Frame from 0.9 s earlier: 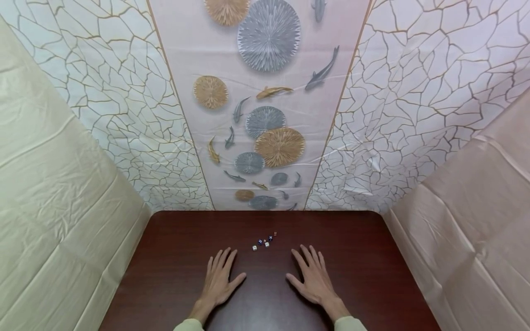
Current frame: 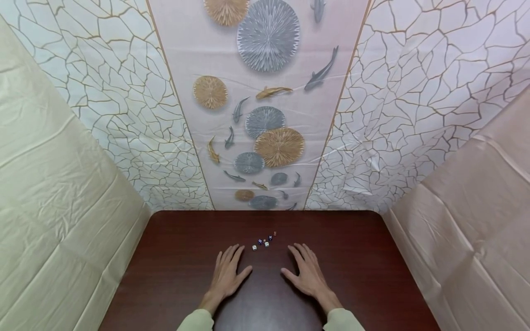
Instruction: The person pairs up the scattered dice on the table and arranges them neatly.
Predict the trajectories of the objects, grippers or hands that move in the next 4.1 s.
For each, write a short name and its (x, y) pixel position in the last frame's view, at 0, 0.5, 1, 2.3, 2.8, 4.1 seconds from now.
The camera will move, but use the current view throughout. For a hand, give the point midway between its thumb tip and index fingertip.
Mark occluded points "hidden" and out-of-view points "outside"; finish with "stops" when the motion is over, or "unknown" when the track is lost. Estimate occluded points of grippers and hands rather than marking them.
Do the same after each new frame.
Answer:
left hand: (252, 254) (255, 251) (255, 249) (259, 248) stops
right hand: (290, 256) (288, 254) (285, 250) (276, 244) (273, 243) (272, 242)

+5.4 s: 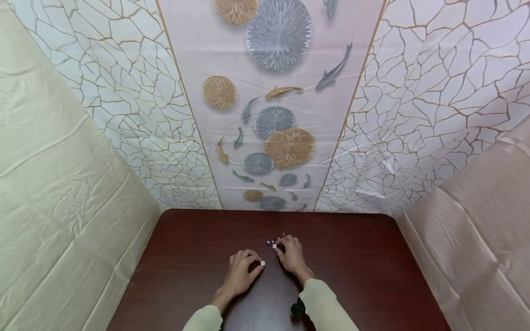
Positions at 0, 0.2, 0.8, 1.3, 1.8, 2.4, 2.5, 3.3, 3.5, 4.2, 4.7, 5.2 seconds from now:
white die: (263, 263) (266, 271) (272, 282) (275, 287) stops
white die: (274, 246) (275, 246) (275, 244) (277, 245) (283, 257) (287, 271) (287, 273) (282, 284) stops
left hand: (268, 263) (272, 270) (277, 281) (280, 286) stops
right hand: (280, 246) (280, 246) (280, 244) (282, 244) (288, 256) (292, 270) (292, 272) (288, 284) stops

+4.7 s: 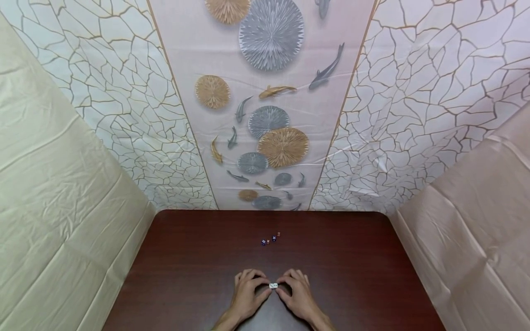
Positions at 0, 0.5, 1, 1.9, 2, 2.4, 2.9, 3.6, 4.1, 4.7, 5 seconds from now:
left hand: (277, 284) (277, 284) (276, 284) (267, 257) (266, 254) (266, 244) (268, 240) (269, 240) (270, 241) (268, 245) (269, 251)

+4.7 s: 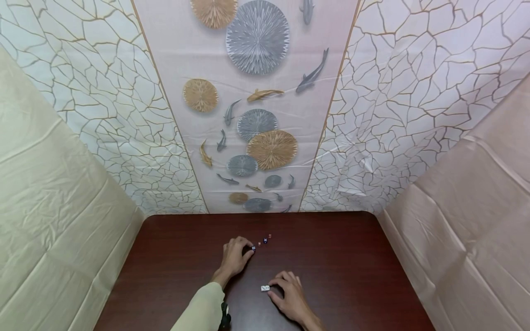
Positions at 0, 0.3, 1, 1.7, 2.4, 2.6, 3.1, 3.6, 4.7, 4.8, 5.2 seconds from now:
dark blue die: (253, 248) (255, 254) (260, 269) (262, 276) stops
left hand: (259, 247) (261, 254) (265, 268) (267, 275) stops
right hand: (273, 287) (273, 287) (273, 286) (273, 286) (274, 286) (274, 286) (281, 268) (279, 249) (270, 239) stops

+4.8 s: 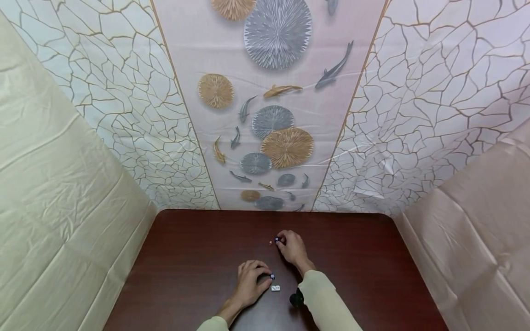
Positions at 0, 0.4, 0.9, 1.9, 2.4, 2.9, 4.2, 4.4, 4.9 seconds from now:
dark blue die: (277, 239) (277, 240) (277, 245) (278, 275) stops
left hand: (277, 275) (277, 275) (277, 275) (277, 275) (278, 275) (278, 276) (278, 276) (278, 275) (273, 265)
right hand: (282, 238) (282, 238) (282, 243) (283, 274) stops

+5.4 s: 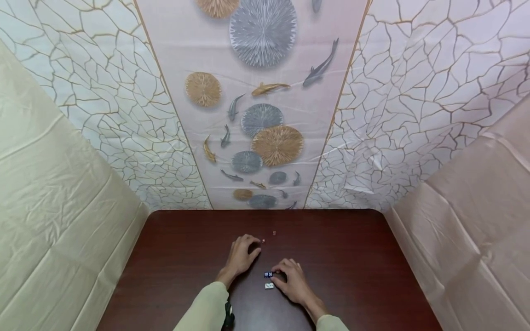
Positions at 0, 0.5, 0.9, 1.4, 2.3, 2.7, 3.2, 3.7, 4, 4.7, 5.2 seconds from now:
small red die: (263, 241) (263, 240) (263, 241) (263, 240) (262, 251) (264, 257) (266, 263) stops
left hand: (266, 244) (269, 239) (269, 239) (269, 240) (267, 251) (269, 257) (271, 262) stops
right hand: (276, 273) (276, 273) (276, 273) (277, 274) (276, 273) (276, 273) (276, 273) (276, 273) (276, 273) (278, 271) (288, 254)

